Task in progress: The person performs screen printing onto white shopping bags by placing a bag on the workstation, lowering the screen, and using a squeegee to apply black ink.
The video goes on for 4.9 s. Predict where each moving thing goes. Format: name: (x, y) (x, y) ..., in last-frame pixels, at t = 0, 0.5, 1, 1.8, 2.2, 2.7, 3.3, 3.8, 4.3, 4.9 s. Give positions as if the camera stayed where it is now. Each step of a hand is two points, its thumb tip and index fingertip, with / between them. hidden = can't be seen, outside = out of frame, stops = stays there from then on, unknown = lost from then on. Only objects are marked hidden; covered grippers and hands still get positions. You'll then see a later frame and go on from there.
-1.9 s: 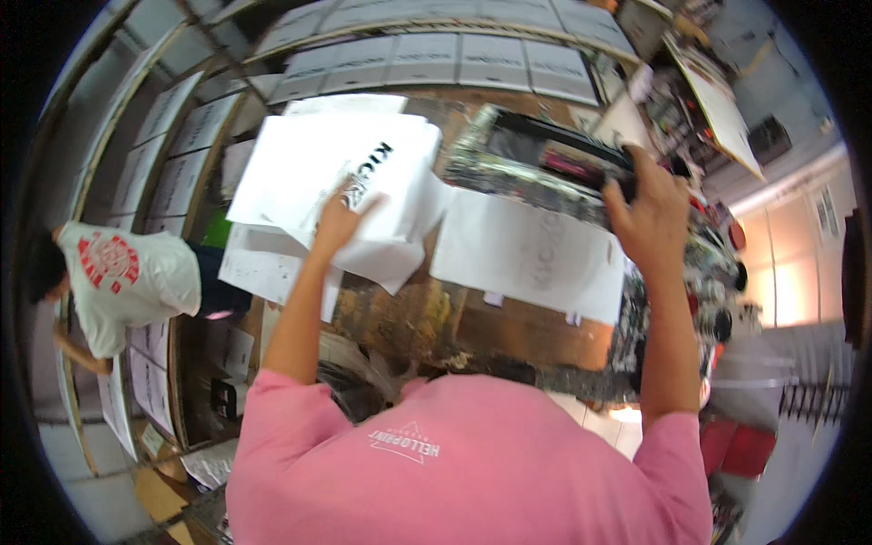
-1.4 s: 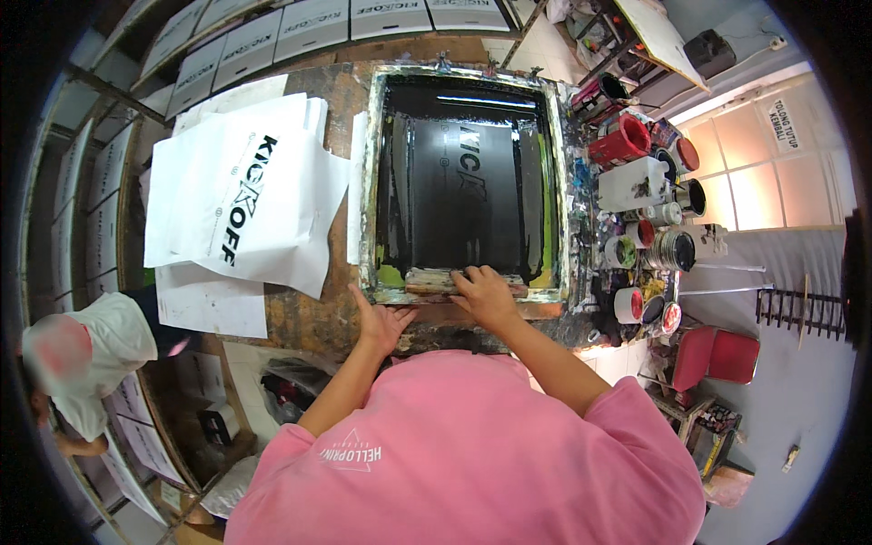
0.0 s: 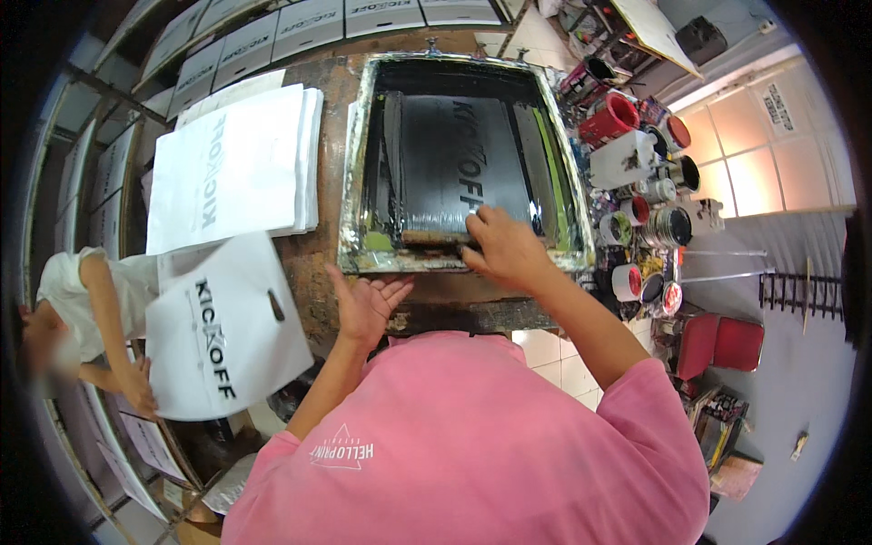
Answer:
ink-stained screen printing frame: (461, 163) (467, 119) (451, 73) (439, 99) (447, 104) (443, 109) (476, 106) (441, 122) (403, 138) (419, 130)
wooden squeegee: (466, 237) (461, 94) (454, 42) (462, 74) (472, 82) (444, 85) (453, 85) (446, 98) (458, 107) (490, 126)
white KICKOFF shopping bag: (447, 195) (447, 195) (447, 195) (279, 195) (246, 195) stops
left hand: (322, 264)/(383, 263) (405, 245)/(372, 211) (421, 247)/(380, 214) (215, 234)/(192, 217) (218, 234)/(197, 232) (456, 361)/(455, 354) (496, 374)/(499, 373) (432, 389)/(424, 394) (420, 389)/(412, 385) (427, 383)/(420, 382)
right hand: (465, 248)/(479, 228) (478, 102)/(505, 92) (486, 45)/(506, 37) (493, 82)/(515, 70) (496, 92)/(519, 78) (469, 99)/(500, 91) (468, 102)/(501, 93) (478, 115)/(495, 91) (496, 125)/(507, 95) (504, 126)/(533, 102)

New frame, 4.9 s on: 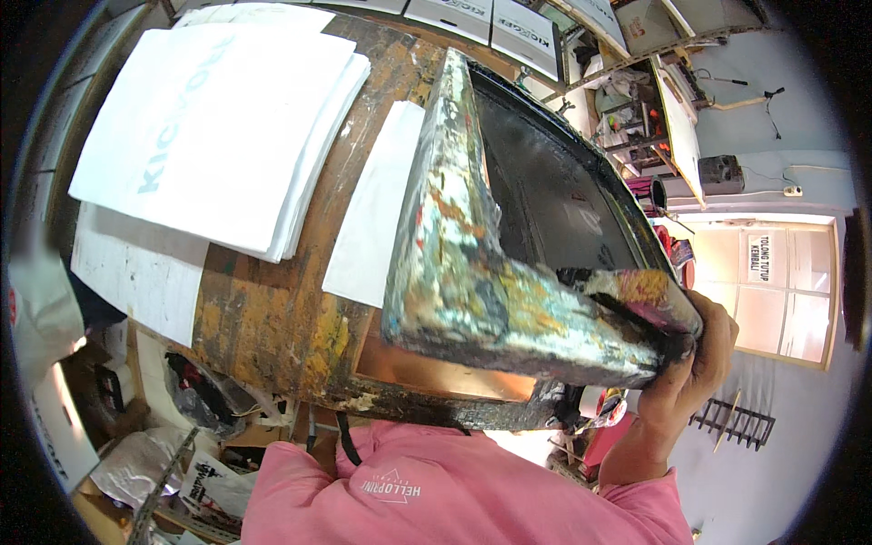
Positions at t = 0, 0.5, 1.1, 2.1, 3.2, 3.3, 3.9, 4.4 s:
ink-stained screen printing frame: (538, 232) (552, 222) (587, 236) (591, 334) (522, 309) (518, 309) (483, 247) (478, 245)
wooden squeegee: (638, 297) (634, 298) (637, 286) (619, 304) (502, 351) (490, 356) (476, 282) (518, 156)
left hand: (349, 428)/(340, 424) (333, 417)/(325, 412) (309, 415)/(300, 409) (284, 412)/(287, 386) (306, 337)/(396, 320) (312, 341)/(392, 326) (315, 348)/(359, 334) (304, 362)/(357, 340)
right hand: (677, 336)/(686, 294) (679, 337)/(691, 295) (658, 331)/(689, 291) (624, 329)/(650, 295) (487, 360)/(517, 336) (482, 361)/(507, 339) (455, 291)/(471, 274) (502, 156)/(513, 148)

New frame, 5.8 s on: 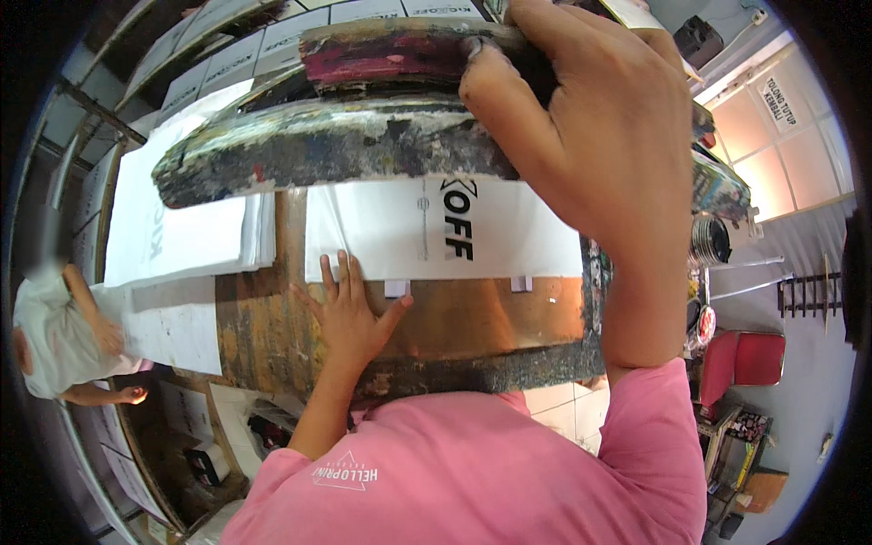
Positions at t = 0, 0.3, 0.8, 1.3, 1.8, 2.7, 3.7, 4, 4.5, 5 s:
ink-stained screen printing frame: (443, 123) (436, 66) (382, 104) (434, 189) (445, 188) (448, 189) (423, 105) (426, 99) (408, 96) (375, 105)
wooden squeegee: (443, 57) outside (442, 35) (463, 268) (451, 205) (459, 194) (432, 36) (432, 30) (427, 39) (485, 54)
white KICKOFF shopping bag: (443, 225) (450, 169) (253, 251) (151, 274) (151, 274) (151, 274) hidden hidden hidden hidden
white KICKOFF shopping bag: hidden (313, 200) (313, 200) (313, 200) (313, 200) (313, 200) (313, 200) (313, 200) (417, 219) (224, 218)
left hand: (406, 299)/(350, 256) (374, 199)/(353, 175) (145, 275)/(132, 260) (273, 340)/(343, 284) (308, 347)/(366, 334) (298, 350)/(360, 326) (410, 300)/(351, 255) (408, 294)/(351, 252) (296, 239)/(270, 210) (137, 287)/(117, 269)
right hand: (479, 67)/(530, 59) (502, 34)/(537, 21) (506, 39)/(544, 20) (458, 277)/(472, 230) (435, 224)/(439, 198) (437, 206)/(454, 187) (485, 67)/(527, 39) (485, 51)/(531, 29) (488, 48)/(525, 26) (552, 68)/(557, 19)

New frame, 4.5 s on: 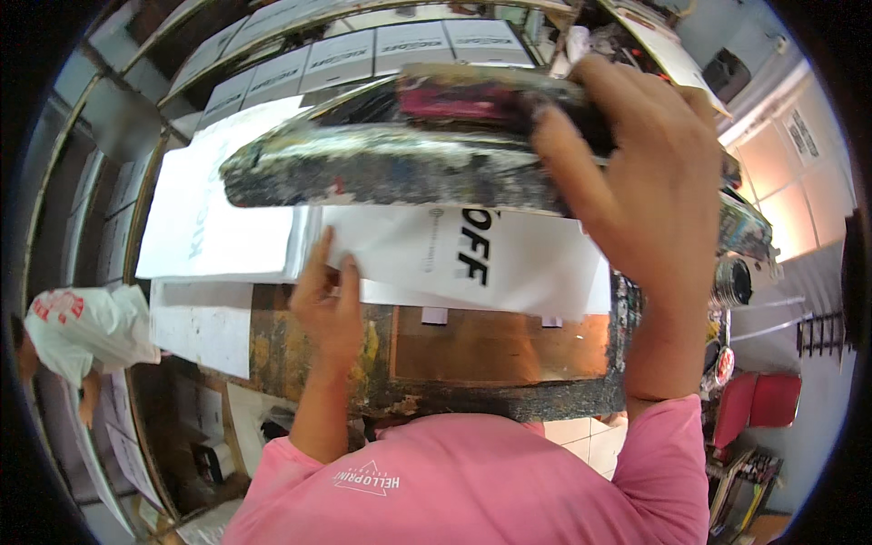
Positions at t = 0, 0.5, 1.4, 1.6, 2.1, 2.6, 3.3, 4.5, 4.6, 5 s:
ink-stained screen printing frame: (484, 150) (444, 148) (490, 226) (490, 225) (489, 224) (504, 232) (466, 184) (456, 161) (455, 154) (463, 210)
wooden squeegee: (504, 98) (550, 113) (496, 306) (491, 224) (490, 129) (509, 323) (483, 119) (521, 119) (515, 119) (505, 240)
white KICKOFF shopping bag: (461, 252) (269, 225) (262, 280) (262, 280) (262, 280) (262, 280) hidden hidden hidden hidden
white KICKOFF shopping bag: (409, 296) (409, 296) (409, 296) (409, 296) (409, 296) (409, 296) (409, 296) (237, 231) (232, 234) (204, 253)
left hand: (348, 260)/(325, 229) (175, 278)/(155, 257) (340, 349)/(396, 349) (337, 362)/(394, 356) (324, 371)/(386, 351) (321, 356)/(390, 348) (430, 331)/(381, 283) (142, 265)/(119, 243) (140, 274)/(118, 257) (332, 376)/(373, 284)
right hand: (559, 117)/(589, 94) (609, 136)/(616, 86) (482, 327)/(484, 298) (475, 238)/(481, 216) (470, 134)/(481, 124) (488, 331)/(509, 305) (551, 127)/(597, 138) (580, 137)/(602, 95) (576, 139)/(596, 94) (532, 263)/(560, 179)

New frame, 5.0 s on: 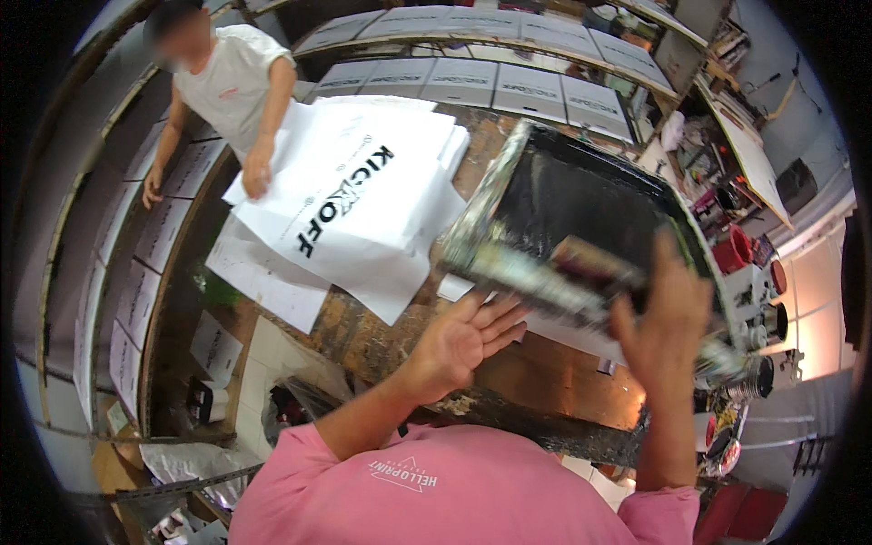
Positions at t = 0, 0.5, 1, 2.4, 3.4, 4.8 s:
ink-stained screen printing frame: (593, 238) (576, 270) (573, 267) (641, 218) (624, 195) (576, 266)
wooden squeegee: (610, 272) (560, 337) (594, 192) (658, 178) (651, 159) (590, 202)
white KICKOFF shopping bag: (559, 327) (559, 327) (559, 327) (559, 327) (385, 247) (338, 199)
left hand: (452, 339)/(490, 280) (414, 338)/(461, 355) (417, 354)/(460, 361) (501, 343)/(476, 289) (272, 203)/(271, 172) (398, 354)/(449, 362)
right hand: (625, 296)/(661, 237) (539, 351)/(554, 325) (577, 191)/(586, 186) (680, 185)/(704, 208) (683, 176)/(701, 170) (573, 206)/(585, 197)

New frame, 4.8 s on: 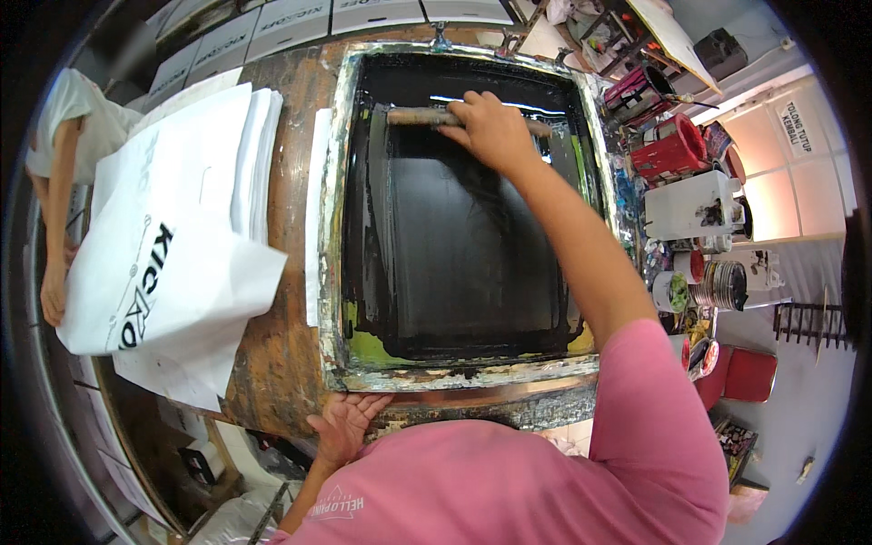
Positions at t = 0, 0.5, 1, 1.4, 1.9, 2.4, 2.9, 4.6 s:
ink-stained screen printing frame: (470, 211) (473, 216) (533, 298) (589, 304) (598, 181) (477, 215) (491, 204) (478, 226)
wooden squeegee: (467, 120) (476, 157) (517, 350) (613, 188) (634, 20) (598, 108) (602, 152) (486, 243)
white KICKOFF shopping bag: (316, 218) (316, 218) (316, 218) (316, 218) (476, 229) (242, 231) (207, 252) (152, 344)
left hand: (300, 417)/(361, 382) (291, 410)/(354, 379) (231, 448)/(310, 377) (400, 339)/(340, 297) (367, 275)/(330, 235) (117, 304)/(105, 276) (123, 284)/(104, 255) (282, 401)/(349, 377)
right hand: (444, 133)/(458, 116) (447, 168)/(466, 151) (514, 364)/(556, 335) (692, 236)/(715, 187) (747, 137)/(737, 101) (724, 193)/(730, 111) (682, 222)/(736, 99) (458, 254)/(479, 232)

